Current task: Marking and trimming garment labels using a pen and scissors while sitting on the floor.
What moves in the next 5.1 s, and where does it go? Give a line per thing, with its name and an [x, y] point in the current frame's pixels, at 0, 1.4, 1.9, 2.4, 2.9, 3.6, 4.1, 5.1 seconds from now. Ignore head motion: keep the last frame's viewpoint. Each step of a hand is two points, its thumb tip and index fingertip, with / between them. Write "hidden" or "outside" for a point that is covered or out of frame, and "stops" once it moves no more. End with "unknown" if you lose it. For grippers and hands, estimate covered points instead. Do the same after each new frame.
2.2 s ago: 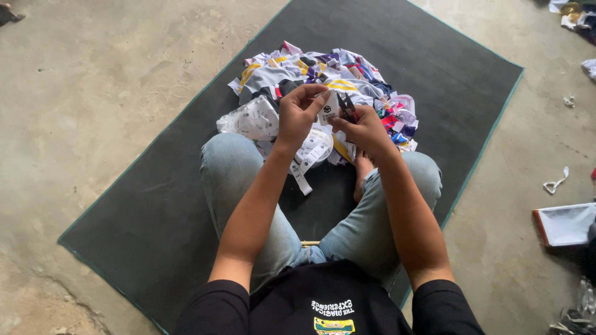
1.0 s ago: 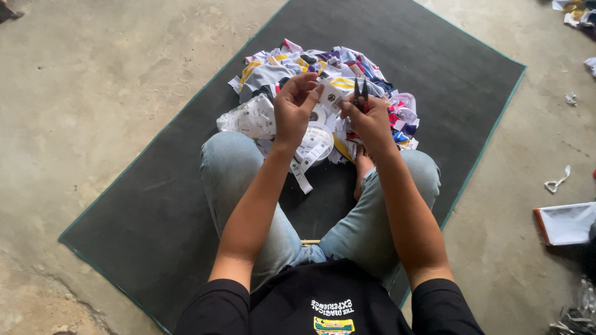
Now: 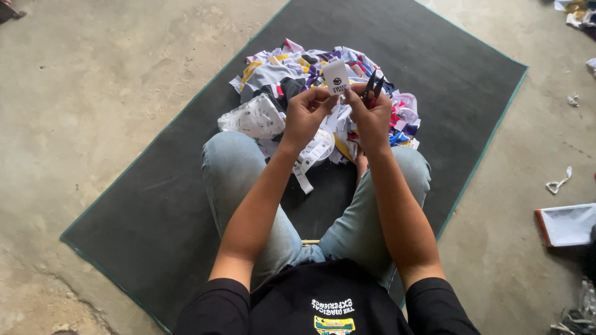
black thread snips: [372, 89] [356, 96] [387, 87] [390, 86] [389, 87] [396, 86] [394, 86] [364, 70]
white printed garment label: [336, 77] [336, 103] [341, 84] [348, 91] [347, 91] [347, 91] [350, 96] [344, 85]
left hand: [339, 99]/[337, 95] [338, 107]/[339, 104] [328, 90]/[330, 90] [336, 96]/[337, 94] [332, 94]/[330, 92] [331, 91]/[330, 92] [335, 98]/[336, 96] [307, 134]/[305, 134]
right hand: [347, 91]/[347, 87] [341, 103]/[342, 104] [364, 86]/[360, 82] [359, 89]/[359, 92] [356, 89]/[359, 87] [360, 91]/[361, 87] [368, 97]/[366, 95] [352, 80]/[355, 78]

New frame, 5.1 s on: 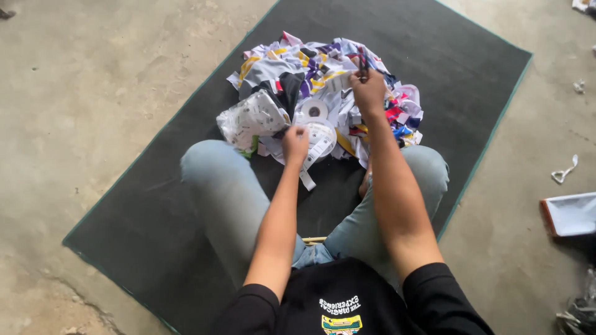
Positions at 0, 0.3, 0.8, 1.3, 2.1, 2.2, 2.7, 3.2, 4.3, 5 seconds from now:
black thread snips: [363, 65] [347, 102] [335, 131] hidden hidden hidden [329, 134] [327, 136] [358, 158] [342, 161]
white printed garment label: [343, 81] [333, 108] [321, 141] [321, 143] [326, 137] [326, 135] [318, 135] [318, 132] hidden hidden
white printed label ribbon: [306, 179] [306, 179] [316, 162] [305, 162] [306, 161] [307, 159] [307, 164] [306, 171] [326, 171] [327, 168]
left hand: [306, 132]/[305, 132] [312, 166]/[301, 160] [317, 170]/[311, 170] [327, 196]/[323, 195] [328, 190]/[325, 190] [329, 190]/[326, 190] [330, 192]/[328, 194] [336, 198]/[337, 200] [324, 170]/[321, 169] [324, 165]/[322, 161]
right hand: [351, 75]/[354, 73] [341, 110]/[345, 112] [324, 135]/[328, 136] [316, 150]/[324, 140] [325, 141]/[332, 129] [326, 138]/[329, 130] [316, 138]/[318, 134] [321, 135]/[323, 137] [355, 160]/[355, 165] [325, 163]/[329, 159]

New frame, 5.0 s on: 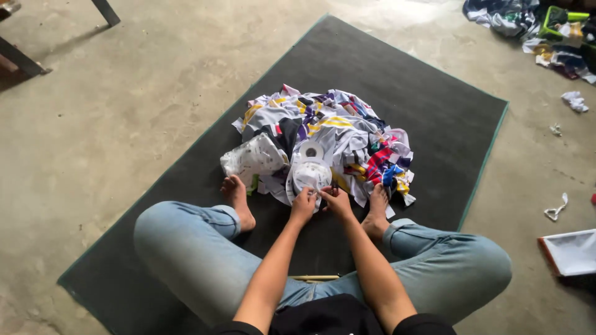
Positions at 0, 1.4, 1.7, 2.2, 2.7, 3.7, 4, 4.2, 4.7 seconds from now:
black thread snips: [333, 191] [361, 115] [355, 119] [357, 120] [361, 122] [354, 129] [344, 140] stops
white printed label ribbon: [314, 191] [326, 137] [323, 139] [327, 135] [326, 142] [311, 145] [312, 142] [314, 143] [317, 141]
left hand: [316, 194]/[315, 190] [322, 150]/[319, 147] [324, 151]/[320, 147] [323, 156]/[321, 140] [319, 162]/[331, 152] [313, 154]/[319, 125] [315, 156]/[321, 123] [317, 159]/[322, 122] [319, 169]/[322, 124]
right hand: [318, 192]/[322, 189] [333, 123]/[346, 101] [329, 127]/[341, 106] [331, 127]/[340, 111] [335, 130]/[343, 115] [344, 135]/[344, 124] [351, 123]/[340, 131] [340, 125]/[346, 127] [353, 125]/[355, 126]

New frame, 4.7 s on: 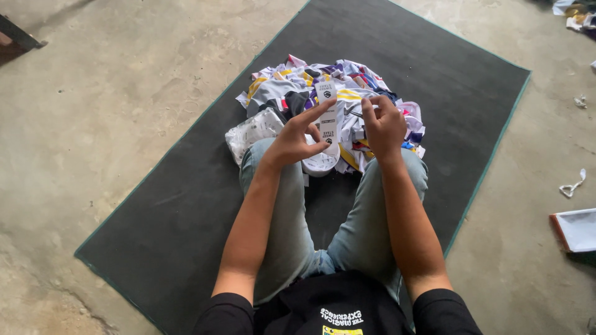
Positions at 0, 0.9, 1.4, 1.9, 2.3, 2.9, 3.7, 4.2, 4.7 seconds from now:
black thread snips: [359, 115] [347, 120] [340, 126] stops
right hand: [366, 98]/[368, 100] [355, 112]/[349, 114] [348, 115]/[342, 114] [345, 114]/[340, 114] [347, 114]/[340, 115] [345, 113]/[345, 118] stops

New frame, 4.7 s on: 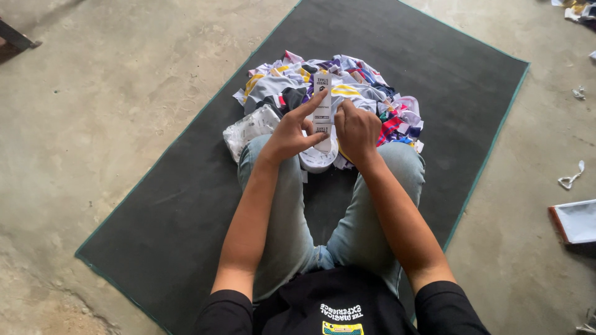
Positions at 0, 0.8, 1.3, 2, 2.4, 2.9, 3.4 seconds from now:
black thread snips: [333, 122] [330, 122] [329, 122] [330, 124] [329, 132] [338, 118] [335, 89]
white printed label ribbon: [322, 111] [322, 111] [321, 111] [322, 135] [319, 142] [303, 103] [307, 84]
white printed garment label: hidden hidden hidden [319, 91] [327, 99] [340, 93] [337, 73]
left hand: [325, 137]/[326, 90] [326, 138]/[327, 90] [326, 138]/[327, 91] [328, 137]/[324, 88] [325, 147]/[330, 103] [297, 86]/[277, 65] [296, 58]/[291, 48]
right hand: [341, 109]/[343, 114] [337, 109]/[340, 115] [337, 109]/[340, 115] [335, 116]/[334, 110] [328, 118]/[326, 118] [339, 110]/[336, 107] [339, 77]/[345, 82]

